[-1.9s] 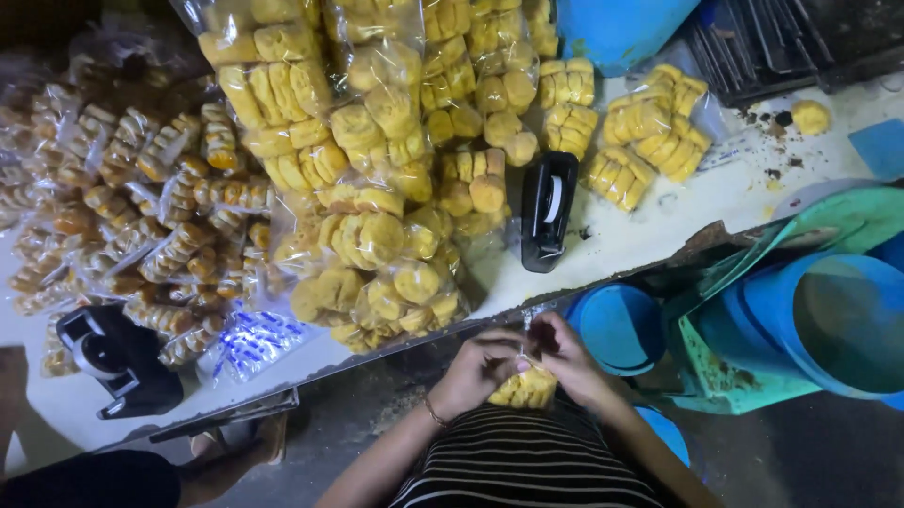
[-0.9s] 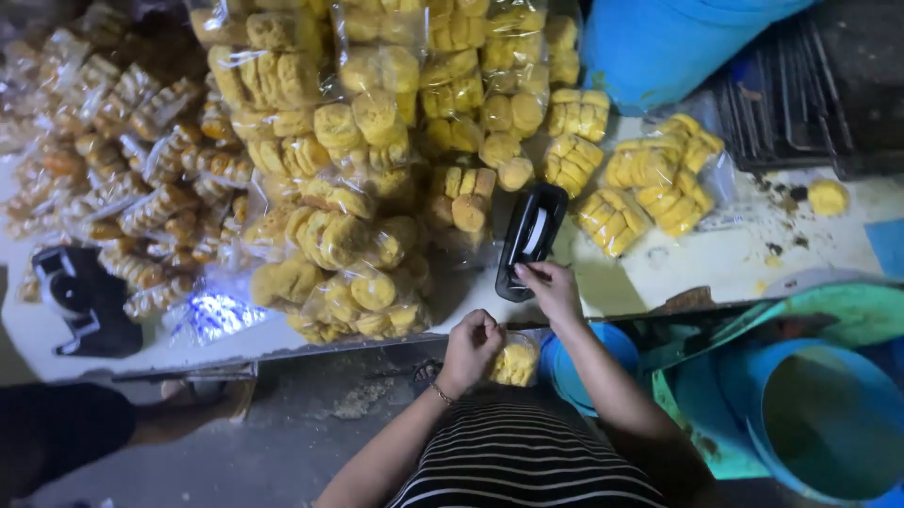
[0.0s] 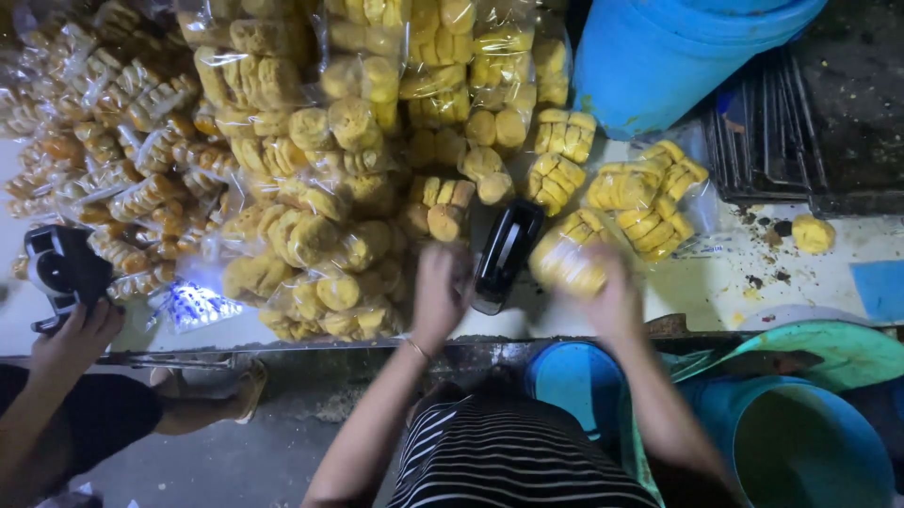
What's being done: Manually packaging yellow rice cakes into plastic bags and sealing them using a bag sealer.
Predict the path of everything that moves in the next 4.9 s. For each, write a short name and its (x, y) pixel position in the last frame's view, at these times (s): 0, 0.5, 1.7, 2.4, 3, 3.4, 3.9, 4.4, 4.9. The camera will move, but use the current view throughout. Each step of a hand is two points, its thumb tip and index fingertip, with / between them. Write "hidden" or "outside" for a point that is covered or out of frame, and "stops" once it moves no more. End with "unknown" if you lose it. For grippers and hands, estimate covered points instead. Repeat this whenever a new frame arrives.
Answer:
clear bag of yellow cakes: (571, 264) (596, 195) stops
clear bag of yellow cakes: (487, 175) (487, 157) (444, 402) (503, 394) (480, 395) (451, 389) (481, 356) (527, 323) (616, 132)
clear bag of browned yellow cakes: (441, 206) (441, 206) (441, 206) (441, 206) (441, 206) (441, 206) (441, 206) (441, 206) (445, 290)
left hand: (475, 270)/(469, 259) (427, 258)/(431, 246) (454, 348)/(451, 344) (492, 385)/(505, 376) (466, 380)/(459, 380) (443, 357)/(432, 354) (465, 325)/(456, 322) (506, 275)/(496, 270) (481, 173)/(482, 171)
right hand: (551, 290)/(581, 256) (516, 160)/(506, 164) (458, 390)/(457, 383) (513, 370)/(516, 358) (482, 377)/(481, 374) (486, 320)/(511, 316) (493, 316)/(500, 319) (502, 337)/(529, 285) (461, 208)/(470, 154)

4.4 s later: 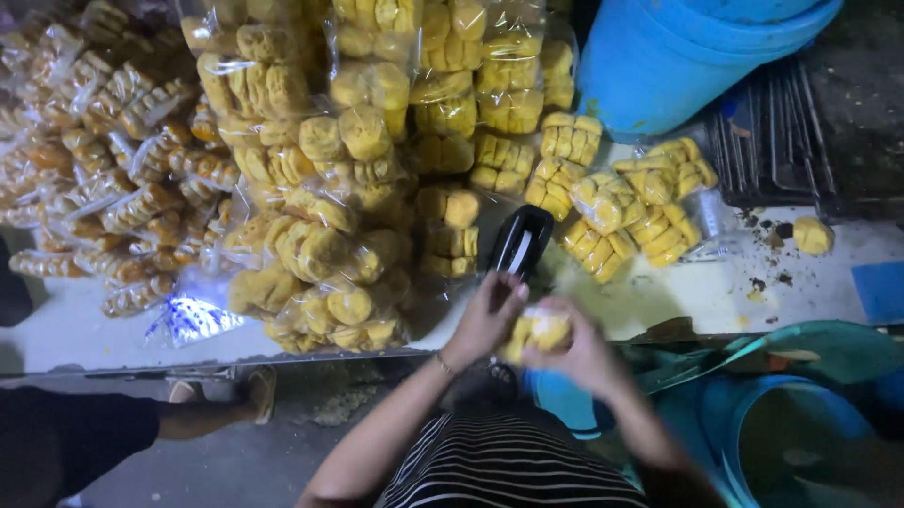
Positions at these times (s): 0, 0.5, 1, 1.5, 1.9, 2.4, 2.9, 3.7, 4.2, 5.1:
clear bag of yellow cakes: (538, 334) (623, 144) stops
clear bag of browned yellow cakes: (448, 206) (454, 297) (462, 405) (420, 432) (451, 415) (498, 397) (514, 393) (491, 385) (611, 253) (606, 194)
clear bag of yellow cakes: (451, 250) (451, 250) (451, 250) (451, 250) (451, 250) (451, 250) (451, 250) (451, 250) (451, 250) (466, 358)
left hand: (522, 290)/(511, 284) (499, 189)/(500, 186) (442, 365)/(435, 386) (430, 379)/(433, 395) (445, 397)/(453, 392) (485, 381)/(483, 368) (497, 373)/(491, 368) (472, 361)/(467, 353) (469, 282)/(475, 296) (459, 350)/(460, 351)
right hand: (521, 353)/(546, 300) (476, 222)/(485, 168) (472, 350)/(466, 356) (419, 419)/(411, 407) (473, 375)/(464, 368) (502, 380)/(495, 370) (507, 341)/(520, 327) (488, 356)/(498, 337) (577, 263)/(622, 233) (487, 366)/(467, 301)

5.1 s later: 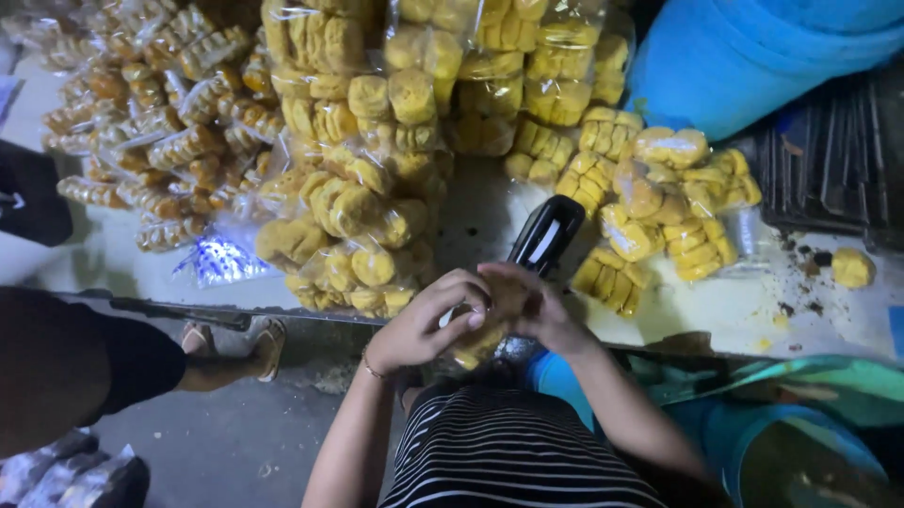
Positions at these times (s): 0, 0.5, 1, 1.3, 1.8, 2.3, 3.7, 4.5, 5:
clear bag of yellow cakes: (480, 333) (467, 338) (424, 392) (449, 387) (496, 381) (513, 385) (480, 359) (594, 136) (594, 136)
clear bag of yellow cakes: (343, 206) (343, 206) (343, 206) (343, 206) (343, 206) (343, 206) (341, 202) (508, 250) (497, 353)
left hand: (482, 312)/(482, 314) (425, 292)/(418, 285) (430, 350)/(424, 358) (443, 364)/(453, 365) (490, 363)/(491, 329) (501, 357)/(493, 359) (350, 146)/(343, 145) (453, 204)/(457, 213) (458, 285)/(483, 292)
right hand: (505, 336)/(493, 271) (454, 342)/(481, 283) (439, 364)/(431, 360) (484, 356)/(483, 340) (495, 363)/(494, 352) (515, 341)/(528, 345) (465, 367)/(498, 330) (538, 231)/(549, 204) (520, 309)/(518, 307)

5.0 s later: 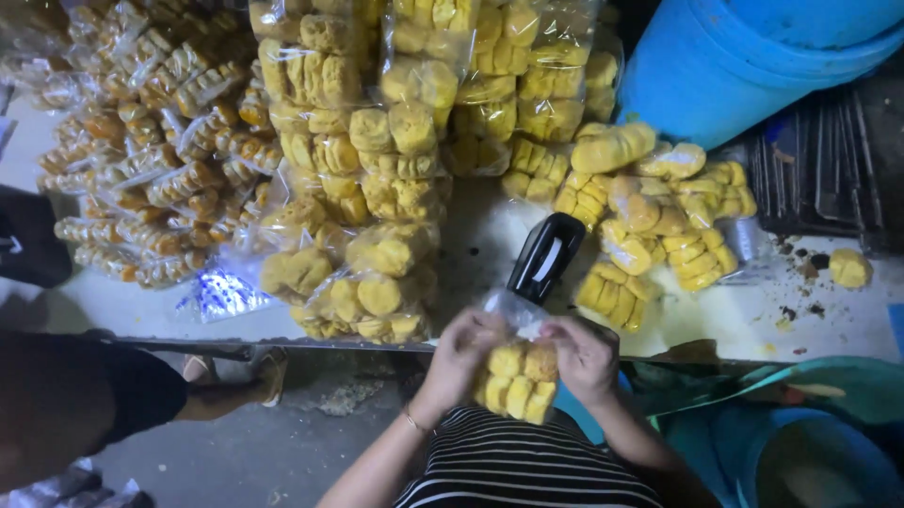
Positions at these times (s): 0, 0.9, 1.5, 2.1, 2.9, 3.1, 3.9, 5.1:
clear bag of yellow cakes: (517, 378) (434, 410) (483, 411) (511, 373) (654, 236) (675, 170) (669, 179) (669, 179)
clear bag of yellow cakes: (535, 169) (535, 169) (535, 169) (535, 169) (535, 169) (535, 169) (515, 333) (468, 409)
left hand: (475, 313)/(499, 318) (420, 400)/(428, 399) (473, 388)/(470, 392) (501, 343)/(494, 346) (487, 215)/(493, 202) (497, 207)/(511, 191) (508, 298)/(500, 290) (477, 390)/(482, 381)
right hand: (537, 333)/(535, 330) (466, 373)/(466, 358) (487, 388)/(487, 382) (519, 318)/(524, 314) (641, 261)/(690, 233) (660, 194)/(699, 165) (538, 284)/(531, 292) (483, 388)/(494, 372)

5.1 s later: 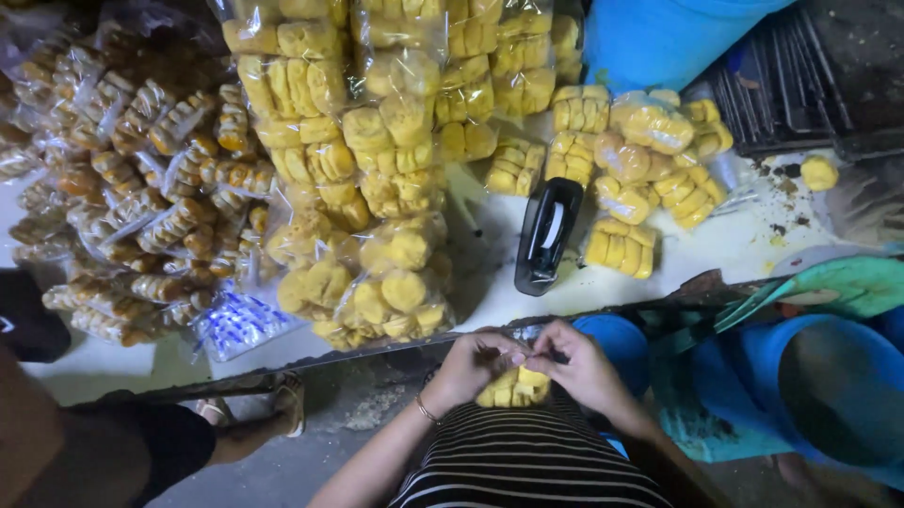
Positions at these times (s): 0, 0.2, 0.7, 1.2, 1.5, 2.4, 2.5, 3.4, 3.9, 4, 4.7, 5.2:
clear bag of yellow cakes: (514, 384) (529, 376) (552, 361) (549, 344) (565, 327) (581, 150) stops
clear bag of yellow cakes: (468, 140) (468, 140) (468, 140) (468, 140) (468, 140) (469, 140) (496, 184) (549, 358) (567, 369) (571, 366) (539, 376) (518, 360)
left hand: (526, 360)/(528, 351) (534, 362)/(530, 333) (538, 336)/(533, 334) (529, 317)/(527, 321) (578, 330)/(571, 334) (459, 340)/(471, 331) (471, 315)/(471, 288) (531, 304)/(539, 319) (568, 341)/(566, 345) (572, 351)/(577, 352) (525, 365)/(520, 358) (513, 329)/(506, 324)
right hand: (525, 359)/(532, 342) (538, 353)/(533, 349) (547, 307)/(563, 309) (555, 305)/(559, 304) (575, 311)/(570, 289) (498, 137)/(488, 129) (532, 175)/(522, 170) (553, 331)/(552, 326) (568, 321)/(559, 322) (565, 321)/(559, 306) (534, 359)/(537, 355) (535, 262)/(542, 269)

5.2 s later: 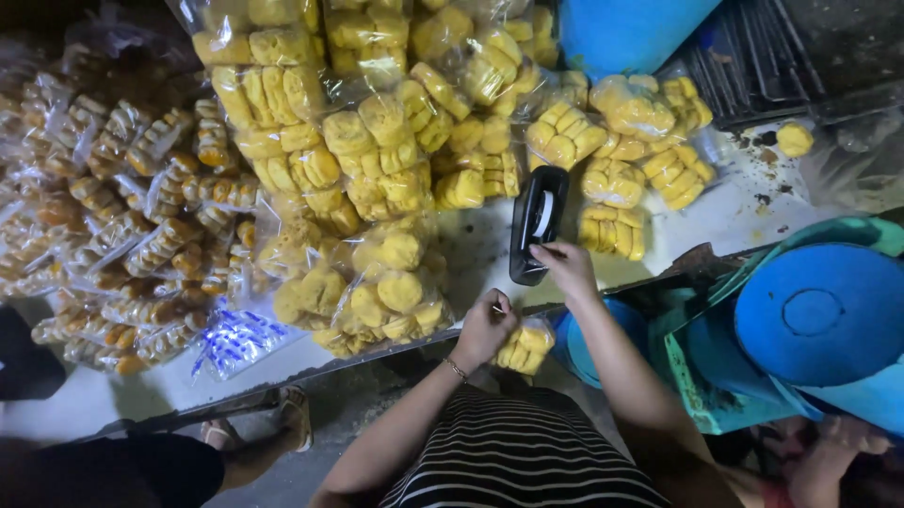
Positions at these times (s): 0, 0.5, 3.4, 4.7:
clear bag of yellow cakes: (523, 347) (562, 318) hidden hidden
left hand: (515, 316)/(507, 312) (543, 290)/(539, 286) (546, 282)/(533, 266) (401, 155)/(403, 129)
right hand: (531, 247)/(538, 254) (558, 283)/(560, 275) outside unknown

